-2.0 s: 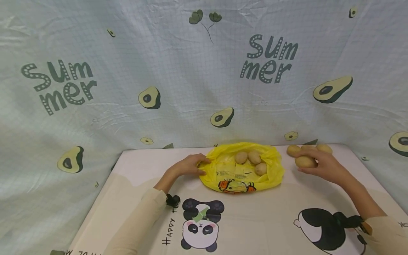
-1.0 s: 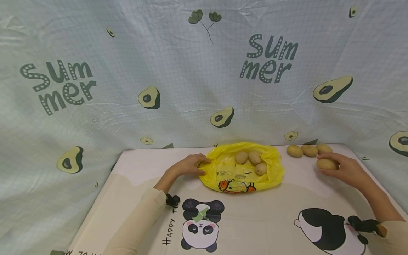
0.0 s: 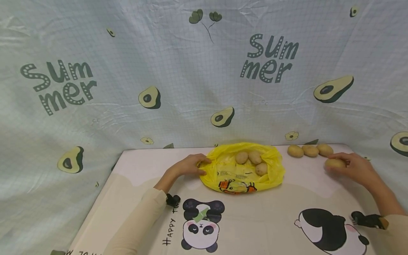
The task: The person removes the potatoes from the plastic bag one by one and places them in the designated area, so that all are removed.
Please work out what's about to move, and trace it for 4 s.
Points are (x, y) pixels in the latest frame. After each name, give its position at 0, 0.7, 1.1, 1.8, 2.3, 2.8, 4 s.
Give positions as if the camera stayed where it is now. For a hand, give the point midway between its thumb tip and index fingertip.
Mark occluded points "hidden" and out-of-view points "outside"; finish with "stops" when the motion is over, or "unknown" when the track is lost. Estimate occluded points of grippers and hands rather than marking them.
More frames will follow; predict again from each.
right hand: (326, 164) (325, 161) (326, 160) (323, 159) (322, 159) (323, 159) (293, 147)

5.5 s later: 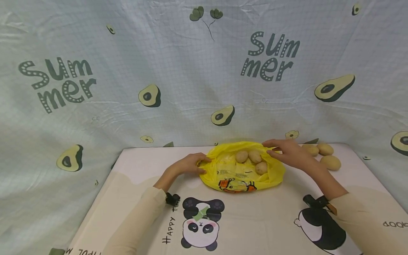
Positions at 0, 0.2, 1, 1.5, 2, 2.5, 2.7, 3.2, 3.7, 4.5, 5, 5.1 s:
oblong yellow-brown potato: (256, 157) (256, 157) (255, 157) (255, 157) (254, 157) (254, 156) (254, 155) (254, 153) (253, 154) (257, 157) (263, 156) (264, 157)
right hand: (263, 149) (258, 150) (249, 156) (248, 158) (247, 158) (247, 158) (248, 156) (248, 154) (247, 155) (248, 158) (254, 158) (256, 158)

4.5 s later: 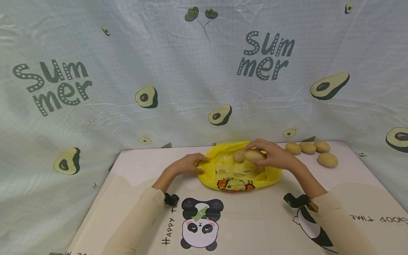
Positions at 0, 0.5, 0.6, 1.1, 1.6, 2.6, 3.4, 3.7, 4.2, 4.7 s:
oblong yellow-brown potato: (254, 156) (260, 155) (262, 155) (266, 155) (269, 155) (284, 155) (297, 155) (301, 158) (304, 162) (310, 164)
right hand: (246, 157) (252, 157) (253, 157) (256, 157) (258, 157) (272, 155) (285, 154) (289, 158) (292, 163) (298, 166)

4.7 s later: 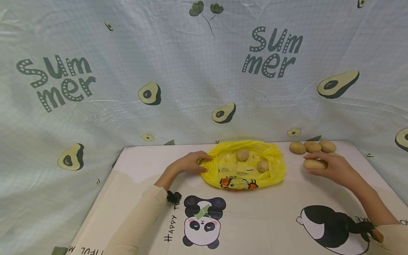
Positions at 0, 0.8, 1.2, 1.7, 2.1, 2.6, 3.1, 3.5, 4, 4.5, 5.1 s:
right hand: (303, 166) (309, 164) (309, 162) (307, 161) (306, 160) (305, 160) (307, 165) (311, 167) (311, 162) (312, 159) (292, 153)

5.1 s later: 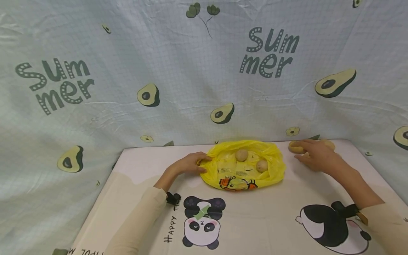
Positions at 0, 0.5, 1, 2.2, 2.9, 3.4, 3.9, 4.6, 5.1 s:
small yellow-brown potato: (261, 166) (261, 166) hidden (262, 166) (260, 165) (260, 160) (263, 160) (268, 161) (274, 160)
right hand: (291, 153) (267, 158) (250, 167) (256, 167) (255, 167) (253, 163) (255, 162) (260, 164) (265, 164)

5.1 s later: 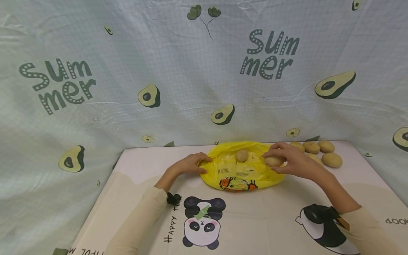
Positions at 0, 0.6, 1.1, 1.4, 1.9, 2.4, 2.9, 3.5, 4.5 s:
small yellow-brown potato: (274, 161) (279, 161) (282, 160) (284, 159) (288, 159) (291, 159) (294, 159) (298, 157) (299, 160)
right hand: (265, 164) (270, 164) (274, 162) (276, 162) (279, 161) (282, 161) (285, 160) (289, 158) (290, 161)

